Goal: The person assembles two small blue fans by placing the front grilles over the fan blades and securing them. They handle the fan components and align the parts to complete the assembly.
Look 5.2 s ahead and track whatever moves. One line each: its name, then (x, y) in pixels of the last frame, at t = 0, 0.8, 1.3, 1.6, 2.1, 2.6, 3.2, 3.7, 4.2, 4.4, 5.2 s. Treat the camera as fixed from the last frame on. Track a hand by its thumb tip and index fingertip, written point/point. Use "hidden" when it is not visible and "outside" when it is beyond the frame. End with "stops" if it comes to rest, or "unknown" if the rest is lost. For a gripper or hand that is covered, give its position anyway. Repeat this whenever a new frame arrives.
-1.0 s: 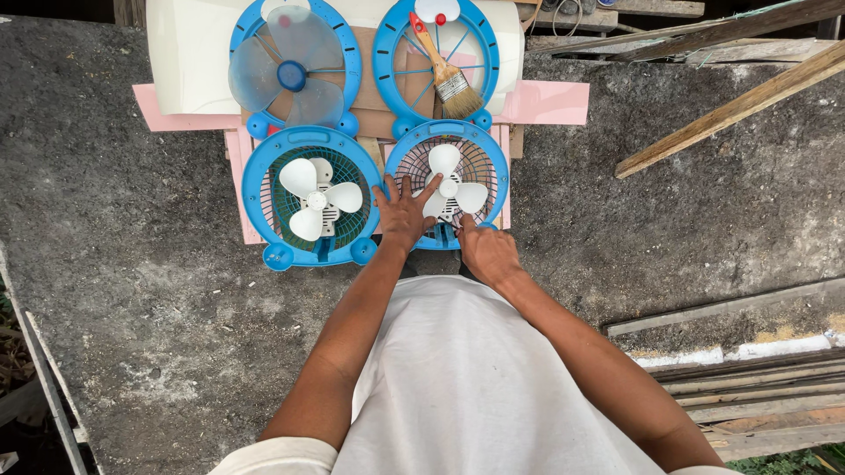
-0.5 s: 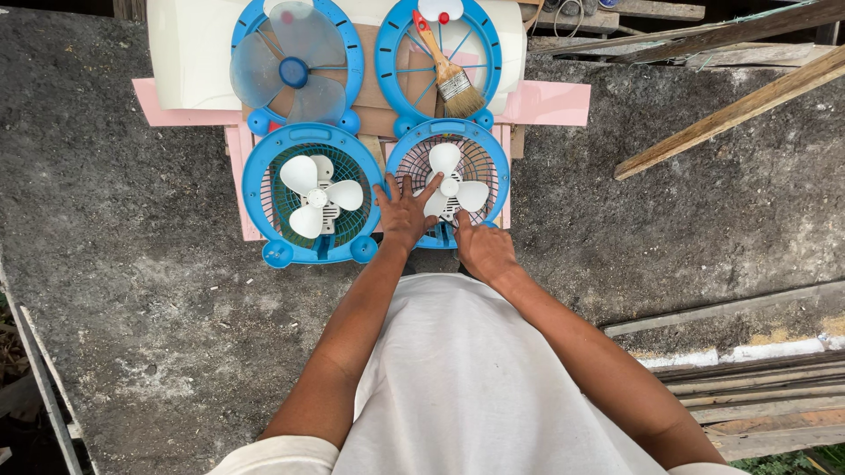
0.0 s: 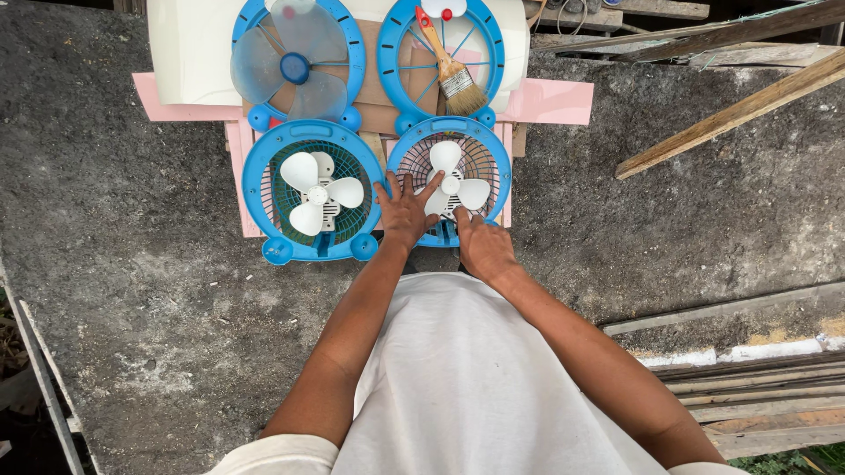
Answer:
thin black screwdriver: (457, 222) (458, 223) (458, 223) (458, 224) (459, 220) (460, 220) (461, 220) (470, 227) (509, 237) (496, 239) (443, 221)
left hand: (439, 220)/(443, 172) (438, 221)/(442, 173) (440, 221)/(442, 172) (440, 221)/(442, 173) (441, 221)/(443, 173) (441, 221)/(443, 172) (442, 220)/(444, 172) (441, 219)/(447, 171) (431, 227)/(423, 193) (418, 247)/(406, 220) (339, 238)/(326, 220)
right hand: (462, 237)/(462, 209) (458, 236)/(465, 215) (460, 237)/(462, 221) (459, 233)/(462, 218) (464, 234)/(463, 214) (463, 233)/(468, 214) (466, 229)/(466, 212) (478, 234)/(473, 225) (522, 245)/(517, 236) (511, 252)/(504, 241) (457, 230)/(455, 219)

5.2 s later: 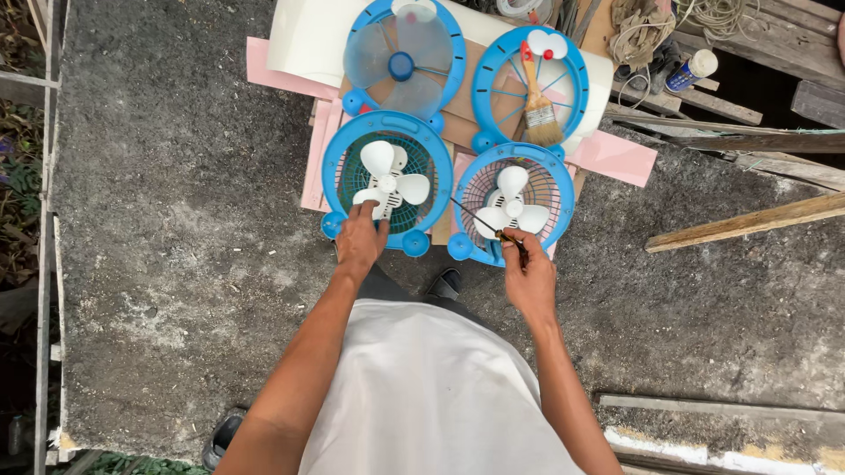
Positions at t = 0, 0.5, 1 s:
thin black screwdriver: (496, 232) (450, 192) (443, 182)
left hand: (383, 225)/(375, 204) (411, 196)/(397, 195) (410, 193)/(402, 198)
right hand: (508, 244)/(507, 233) (452, 197)/(457, 192) (439, 182)/(444, 176)

